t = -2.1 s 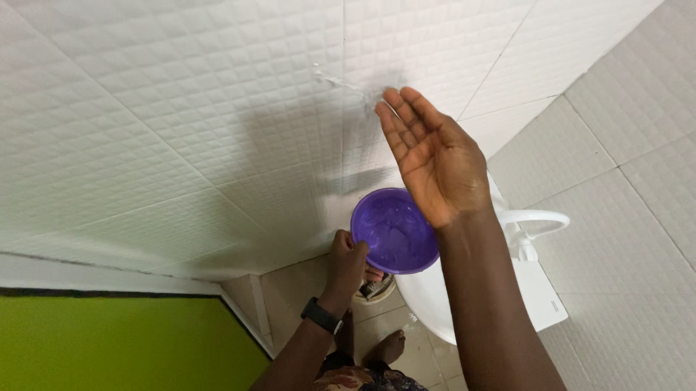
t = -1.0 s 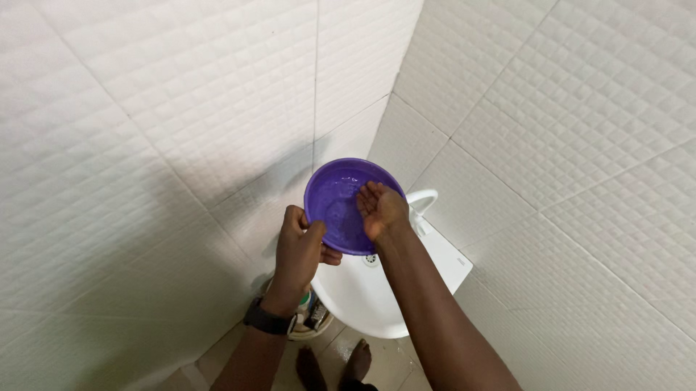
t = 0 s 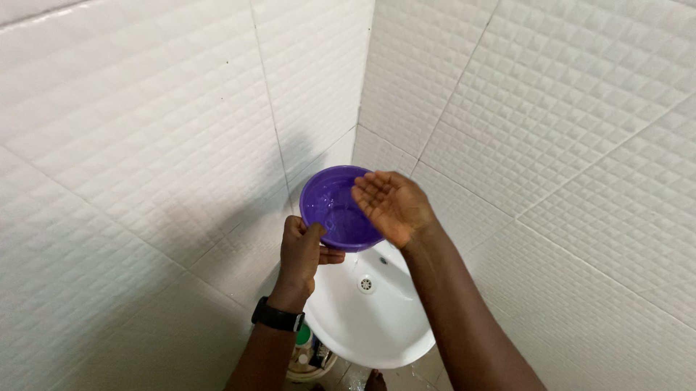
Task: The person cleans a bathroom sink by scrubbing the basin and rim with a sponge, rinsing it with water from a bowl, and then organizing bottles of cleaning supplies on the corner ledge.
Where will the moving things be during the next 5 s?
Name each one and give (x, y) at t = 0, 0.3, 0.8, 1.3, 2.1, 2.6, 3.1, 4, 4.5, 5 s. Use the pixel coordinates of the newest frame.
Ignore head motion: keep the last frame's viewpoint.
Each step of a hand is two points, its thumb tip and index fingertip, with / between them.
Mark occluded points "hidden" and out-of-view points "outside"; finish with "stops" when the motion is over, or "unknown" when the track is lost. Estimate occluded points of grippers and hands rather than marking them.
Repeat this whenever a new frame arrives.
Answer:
purple plastic bowl: (345, 209) (361, 204) (371, 218) (389, 230) (433, 277) (438, 277) (445, 298) (416, 301) (415, 298) (415, 304)
left hand: (320, 223)/(313, 227) (330, 221)/(321, 224) (341, 233)/(335, 233) (356, 246)/(349, 246) (398, 285)/(393, 283) (404, 286)/(396, 284) (411, 306)/(404, 304) (388, 310)/(380, 309) (387, 308)/(380, 306) (385, 314)/(378, 311)
right hand: (383, 171)/(370, 174) (372, 189)/(363, 194) (465, 110)/(455, 101) (413, 209)/(396, 217) (533, 188)/(513, 177) (441, 266)/(431, 270) (572, 240)/(551, 221) (464, 218)/(449, 209) (425, 289)/(418, 289) (553, 245)/(538, 232)

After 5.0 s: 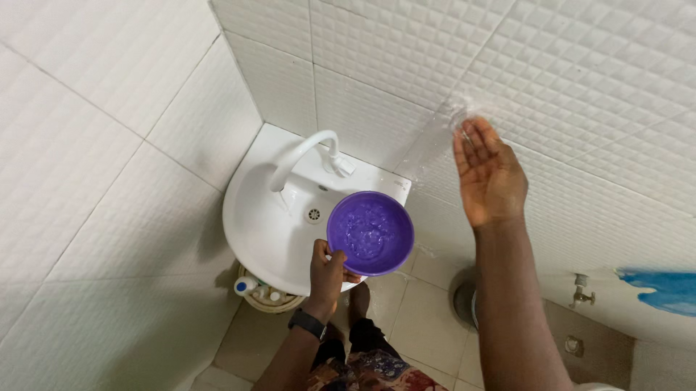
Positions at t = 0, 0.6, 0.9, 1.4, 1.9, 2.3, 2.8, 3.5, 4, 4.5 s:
purple plastic bowl: (371, 232) (370, 235) (370, 238) (364, 238) (376, 239) (394, 200) (393, 161) (389, 148) (448, 191) (399, 171)
left hand: (342, 251)/(335, 251) (344, 253)/(335, 253) (342, 255)/(335, 253) (338, 256)/(332, 257) (342, 251)/(337, 252) (300, 200)/(295, 196) (353, 169)/(347, 147) (351, 174)/(345, 148) (339, 178)/(341, 154) (354, 158)/(359, 155)
right hand: (493, 137)/(477, 124) (386, 225)/(380, 227) (370, 216)/(363, 216) (398, 141)/(381, 136) (397, 247)/(396, 244) (412, 221)/(435, 193) (403, 177)/(439, 156) (396, 161)/(438, 152) (463, 198)/(471, 201) (407, 173)/(451, 176)

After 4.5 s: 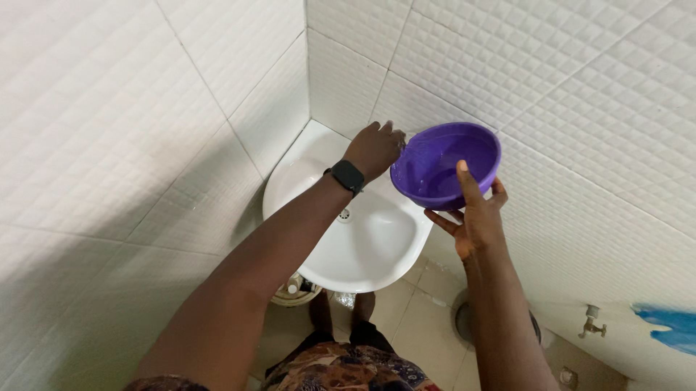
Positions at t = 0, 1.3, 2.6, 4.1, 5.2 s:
purple plastic bowl: (446, 165) (449, 171) (308, 227) (482, 232) (493, 269)
left hand: (395, 147)/(400, 145) (388, 143)/(402, 148) (283, 227)/(283, 217) (407, 203)/(405, 176) (411, 229)/(409, 204)
right hand: (459, 165)/(497, 181) (465, 186)/(506, 181) (308, 230)/(351, 218) (481, 233)/(523, 246) (493, 287)/(516, 288)

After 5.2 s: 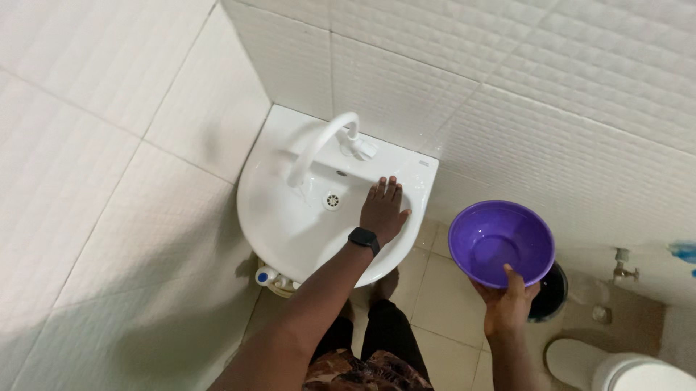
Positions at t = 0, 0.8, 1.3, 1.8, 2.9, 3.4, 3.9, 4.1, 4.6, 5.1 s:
purple plastic bowl: (501, 243) (533, 295) (542, 298) (532, 284) (510, 278) (356, 241) (277, 239) (272, 238) (263, 234) (264, 235)
left hand: (407, 211)/(399, 184) (510, 279)/(514, 254) (511, 287)/(515, 270) (500, 287)/(503, 273) (483, 261)/(472, 251) (322, 267)/(329, 248) (245, 275)/(256, 261) (243, 272)/(251, 256) stops
right hand: (505, 266)/(529, 258) (537, 323)/(535, 318) (540, 304)/(572, 312) (532, 298)/(537, 301) (540, 302)/(526, 285) (400, 255)/(393, 235) (285, 247)/(273, 232) (259, 246)/(250, 239) (271, 195)/(257, 201) (292, 187)/(276, 186)

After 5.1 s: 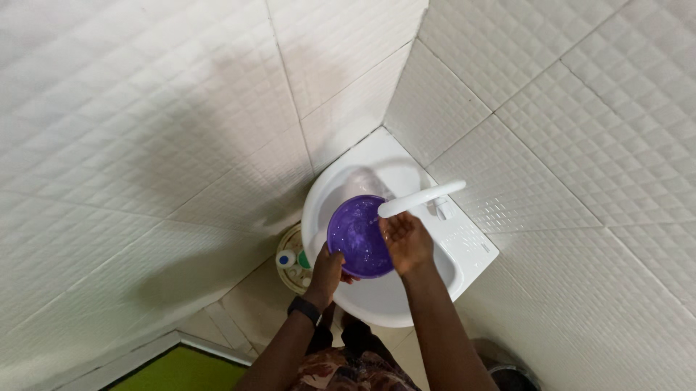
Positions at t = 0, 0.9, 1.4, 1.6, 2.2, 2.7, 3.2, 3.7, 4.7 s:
purple plastic bowl: (367, 236) (372, 241) (394, 237) (392, 236) (395, 236) (402, 255) (390, 244) (443, 271) (484, 282)
left hand: (343, 252)/(349, 243) (347, 257)/(353, 248) (366, 247)/(370, 240) (345, 216)/(353, 216) (347, 221)/(359, 200) (346, 246)/(347, 234) (348, 228)/(350, 214) (357, 242)/(356, 230) (424, 273)/(424, 254)
right hand: (410, 212)/(394, 205) (463, 223)/(453, 212) (407, 263)/(424, 246) (409, 261)/(430, 243) (410, 263)/(431, 250) (418, 277)/(446, 266) (405, 270)/(433, 258) (465, 291)/(489, 275) (499, 309)/(528, 297)

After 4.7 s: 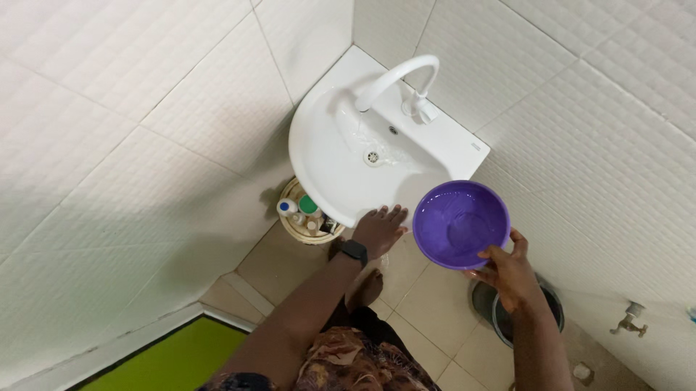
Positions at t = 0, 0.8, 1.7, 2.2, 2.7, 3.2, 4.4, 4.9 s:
purple plastic bowl: (461, 225) (520, 237) (536, 227) (539, 227) (514, 191) (554, 184) (552, 116) (587, 165)
left hand: (403, 227)/(401, 208) (441, 212)/(430, 191) (477, 201)/(482, 168) (461, 204)/(460, 194) (453, 163)/(453, 163) (481, 138)/(484, 128) (438, 121)/(448, 119) (464, 125)/(470, 115)
right hand: (479, 250)/(509, 229) (538, 269)/(566, 262) (553, 250)/(571, 253) (556, 254)/(572, 253) (530, 214)/(555, 215) (584, 211)/(608, 207) (569, 143)/(608, 137) (604, 190)/(642, 193)

